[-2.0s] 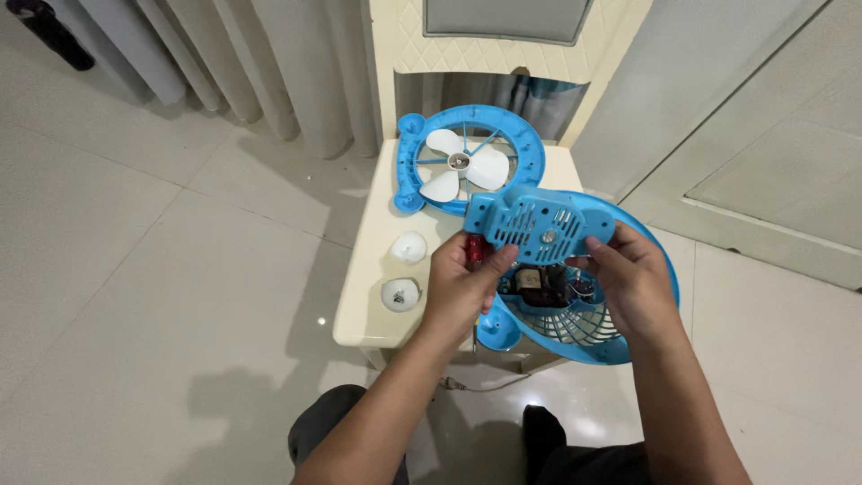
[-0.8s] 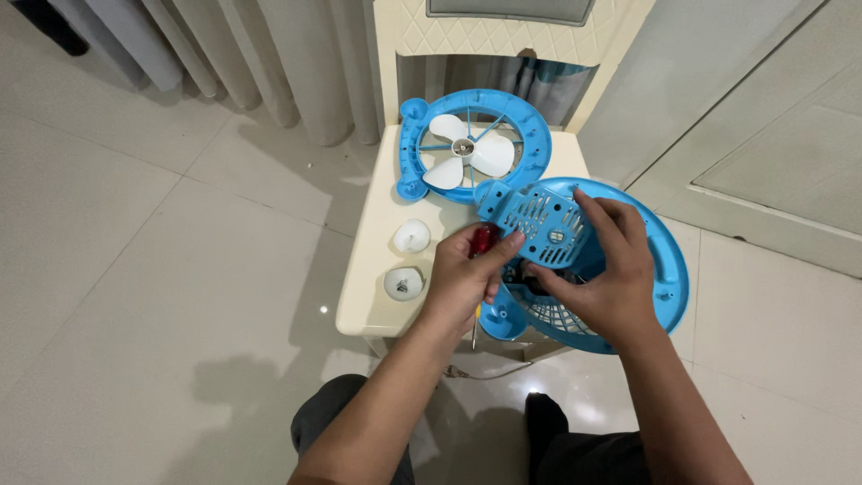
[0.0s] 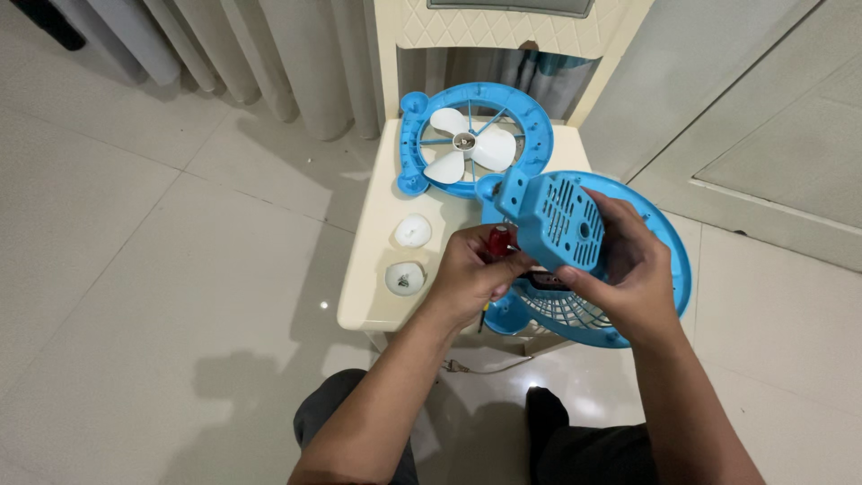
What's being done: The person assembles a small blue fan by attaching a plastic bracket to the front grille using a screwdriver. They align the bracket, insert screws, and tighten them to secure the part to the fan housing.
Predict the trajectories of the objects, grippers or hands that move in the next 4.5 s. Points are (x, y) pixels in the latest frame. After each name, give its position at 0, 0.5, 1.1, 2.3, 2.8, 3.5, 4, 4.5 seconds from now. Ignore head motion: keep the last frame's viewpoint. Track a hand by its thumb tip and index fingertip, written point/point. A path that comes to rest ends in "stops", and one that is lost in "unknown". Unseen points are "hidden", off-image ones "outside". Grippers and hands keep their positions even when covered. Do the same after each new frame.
blue slotted plastic motor cover bracket: (559, 224) (544, 235) (553, 218) (543, 205) (450, 144) (448, 144) (475, 161) (534, 241)
red-handled screwdriver: (498, 248) (489, 260) (488, 259) (481, 233) (405, 211) (404, 213) (424, 221) (464, 249)
long metal screw: hidden (550, 264) (543, 239) (595, 222) (445, 311) hidden hidden hidden
left hand: (527, 255)/(531, 246) (515, 280)/(514, 266) (528, 239)/(518, 253) (519, 222)/(505, 246) (425, 166)/(421, 189) (425, 168)/(419, 192) (452, 180)/(441, 200) (504, 237)/(490, 248)
right hand: (557, 273)/(581, 192) (542, 294)/(575, 197) (545, 265)/(590, 189) (609, 219)/(599, 210) (445, 319)/(448, 306) (440, 267)/(441, 254) (427, 309)/(437, 301) (590, 220)/(543, 217)

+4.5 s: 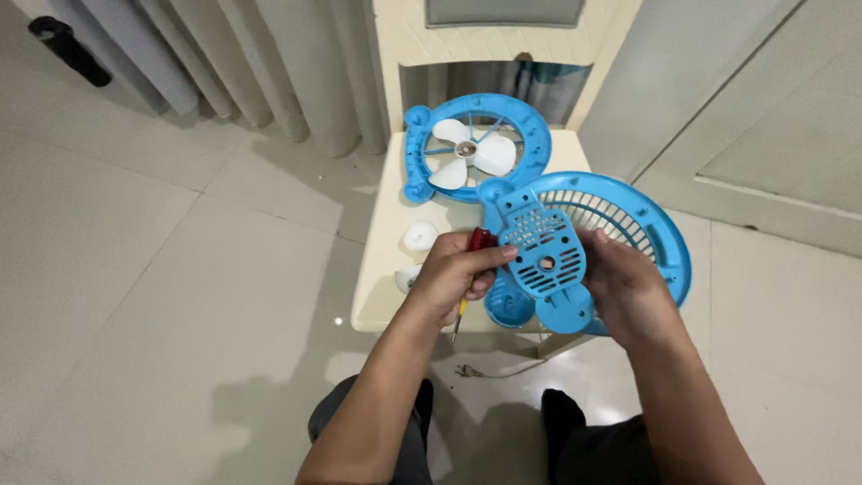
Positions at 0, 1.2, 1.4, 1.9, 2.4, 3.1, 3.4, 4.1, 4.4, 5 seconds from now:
blue slotted plastic motor cover bracket: (543, 252) (533, 261) (529, 258) (542, 264) (550, 267) (532, 258) (536, 252) (533, 238) (490, 215) (416, 176)
red-handled screwdriver: (473, 263) (482, 251) (478, 250) (488, 252) (497, 254) (482, 248) (489, 251) (494, 248) (440, 217) (372, 197)
long metal screw: hidden (552, 266) (551, 259) (562, 269) (573, 271) (556, 249) (562, 251) (570, 254) (597, 261) (430, 308)
left hand: (512, 250)/(499, 260) (525, 242)/(526, 239) (526, 237)/(525, 236) (529, 239)/(535, 245) (544, 248)/(537, 252) (530, 231)/(518, 251) (536, 231)/(520, 245) (542, 232)/(506, 250) (481, 196)/(472, 226) (393, 159)/(404, 174)
right hand: (598, 230)/(551, 228) (580, 259)/(559, 235) (587, 260)/(568, 236) (580, 259)/(557, 234) (574, 270)/(564, 229) (580, 258)/(594, 225) (551, 260)/(581, 224) (577, 259)/(590, 252) (613, 259)/(620, 261) (439, 321)/(435, 313)

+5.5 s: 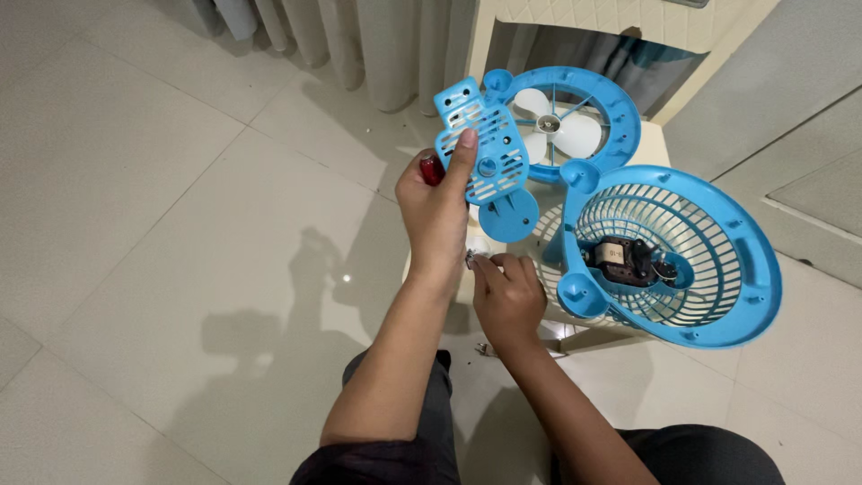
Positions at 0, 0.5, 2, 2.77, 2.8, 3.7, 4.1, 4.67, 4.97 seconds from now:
blue slotted plastic motor cover bracket: (483, 156) (496, 165) (601, 207) (640, 208) (640, 208) (688, 228) (675, 230) (650, 226) (650, 228)
red-handled screwdriver: (431, 171) (444, 175) (539, 229) (556, 249) (549, 259) (560, 270) (554, 270) (554, 258) (558, 258)
left hand: (465, 137)/(467, 162) (480, 144)/(477, 169) (599, 239)/(596, 219) (599, 263)/(595, 256) (595, 258)/(592, 257) (613, 279)/(612, 270) (604, 259)/(599, 266) (601, 268)/(601, 263) (599, 273)/(603, 266)
right hand: (477, 263)/(478, 258) (478, 258)/(482, 245) (633, 269)/(599, 261) (644, 272)/(626, 258) (645, 272)/(626, 258) (629, 285)/(645, 250) (625, 287)/(654, 257) (631, 276)/(679, 238) (633, 276)/(683, 239)

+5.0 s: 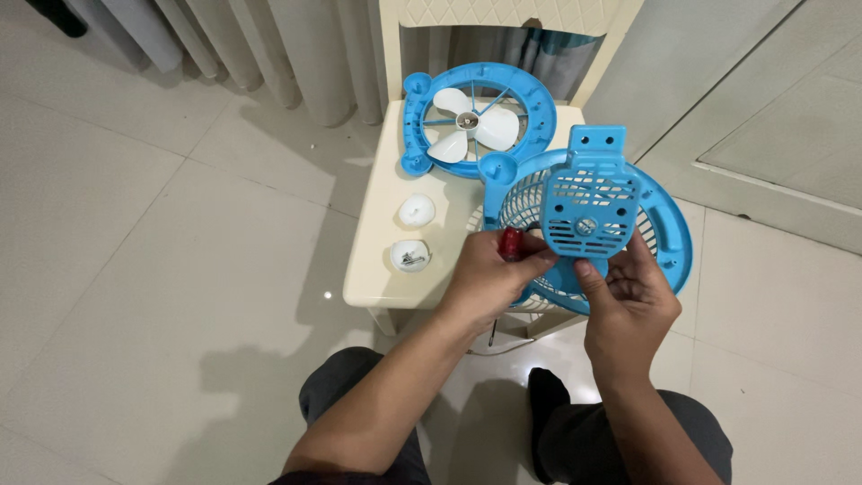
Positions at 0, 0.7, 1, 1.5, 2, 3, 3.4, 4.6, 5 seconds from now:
blue slotted plastic motor cover bracket: (590, 210) (582, 210) (599, 206) (581, 221) (566, 220) (594, 211) (582, 214) (605, 212) (614, 211)
red-handled screwdriver: (509, 251) (511, 251) (506, 271) (527, 255) (525, 252) (482, 269) (506, 270) (546, 267) (547, 269)
left hand: (550, 260)/(553, 253) (554, 263)/(553, 252) (545, 253)/(550, 254) (573, 278)/(567, 270) (572, 270)/(569, 265) (516, 262)/(506, 254) (553, 266)/(534, 258) (565, 293)/(538, 271) (569, 284)/(540, 273)
right hand: (580, 260)/(622, 217) (577, 259)/(608, 214) (590, 263)/(596, 224) (583, 273)/(564, 243) (587, 264)/(569, 238) (583, 260)/(595, 239) (577, 264)/(585, 247) (586, 258)/(596, 250) (591, 260)/(602, 242)

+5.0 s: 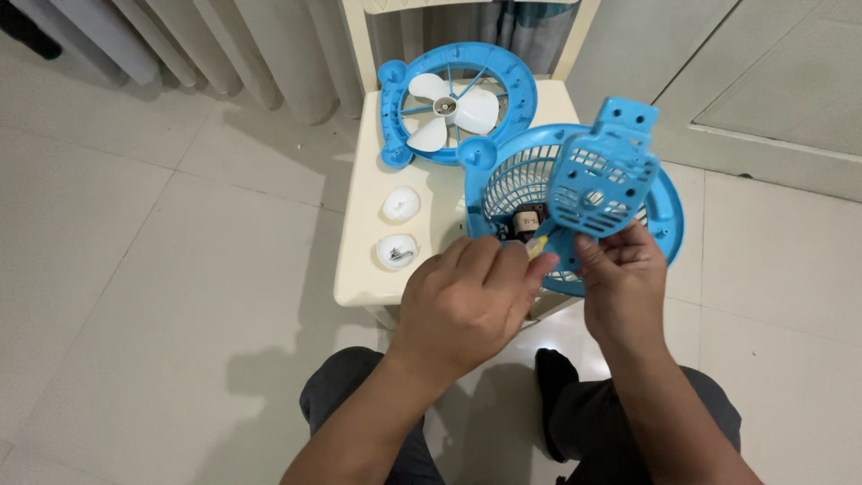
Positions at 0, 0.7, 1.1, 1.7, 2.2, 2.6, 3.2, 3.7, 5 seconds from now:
blue slotted plastic motor cover bracket: (602, 183) (603, 186) (601, 189) (608, 188) (617, 186) (615, 187) (622, 186) (619, 182) (620, 190)
left hand: (554, 264)/(523, 256) (551, 278)/(541, 246) (560, 303)/(565, 248) (544, 281)/(528, 234) (552, 254)/(524, 223) (538, 251)/(515, 223) (530, 252)/(519, 210) (554, 275)/(513, 267) (564, 256)/(555, 239)
right hand: (581, 236)/(592, 216) (580, 235)/(592, 220) (582, 237)/(595, 221) (584, 234)/(598, 222) (589, 231)/(606, 220) (585, 235)/(602, 223) (590, 235)/(608, 219) (593, 233)/(609, 206) (592, 248)/(594, 227)

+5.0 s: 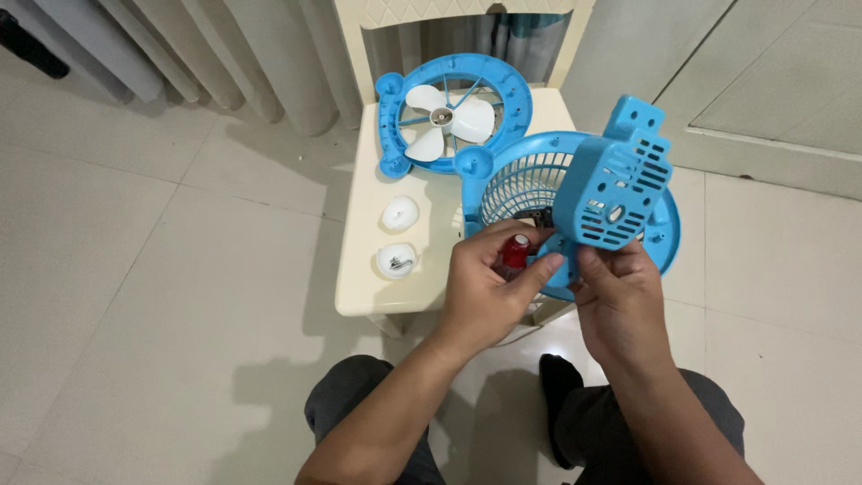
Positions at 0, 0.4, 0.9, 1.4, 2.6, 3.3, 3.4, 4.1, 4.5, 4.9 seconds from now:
blue slotted plastic motor cover bracket: (613, 193) (608, 198) (639, 219) (611, 234) (606, 236) (613, 229) (618, 227) (621, 223) (625, 221) (631, 224)
red-handled screwdriver: (515, 255) (505, 250) (489, 266) (499, 257) (512, 250) (503, 237) (519, 238) (524, 235) (530, 242) (538, 238)
left hand: (558, 259)/(550, 242) (544, 246)/(544, 231) (528, 276)/(505, 235) (539, 262)/(516, 239) (535, 286)/(539, 230) (506, 249)/(520, 204) (542, 245)/(522, 222) (547, 235)/(522, 227) (553, 243)/(506, 244) (552, 255)/(531, 234)
right hand: (587, 251)/(589, 230) (571, 248)/(725, 214) (662, 216)/(656, 201) (622, 227)/(620, 207) (608, 234)/(619, 213) (615, 226)/(627, 210) (621, 225)/(634, 208) (623, 221)/(638, 206) (637, 216)/(641, 203) (642, 215)/(644, 205)

